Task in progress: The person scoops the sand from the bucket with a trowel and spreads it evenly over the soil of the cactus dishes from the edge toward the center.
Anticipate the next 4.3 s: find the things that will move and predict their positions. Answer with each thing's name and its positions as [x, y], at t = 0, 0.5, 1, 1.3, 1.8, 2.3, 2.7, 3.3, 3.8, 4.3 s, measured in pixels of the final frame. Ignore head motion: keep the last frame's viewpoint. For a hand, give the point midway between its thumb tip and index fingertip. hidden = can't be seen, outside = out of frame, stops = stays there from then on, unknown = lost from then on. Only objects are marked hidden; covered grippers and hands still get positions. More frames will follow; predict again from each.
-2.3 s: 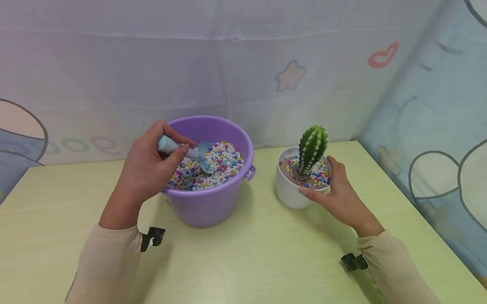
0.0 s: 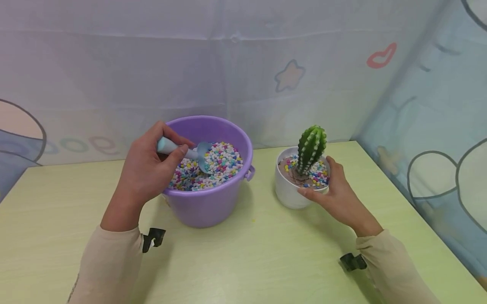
light blue plastic trowel: [187, 153] [188, 153] [188, 153] [188, 152] [187, 153] [187, 152] [187, 153] [187, 153] [178, 145] [169, 147]
left hand: [186, 147] [185, 148] [185, 147] [184, 147] [184, 146] [183, 148] [183, 149] [183, 150] [175, 143] [172, 149]

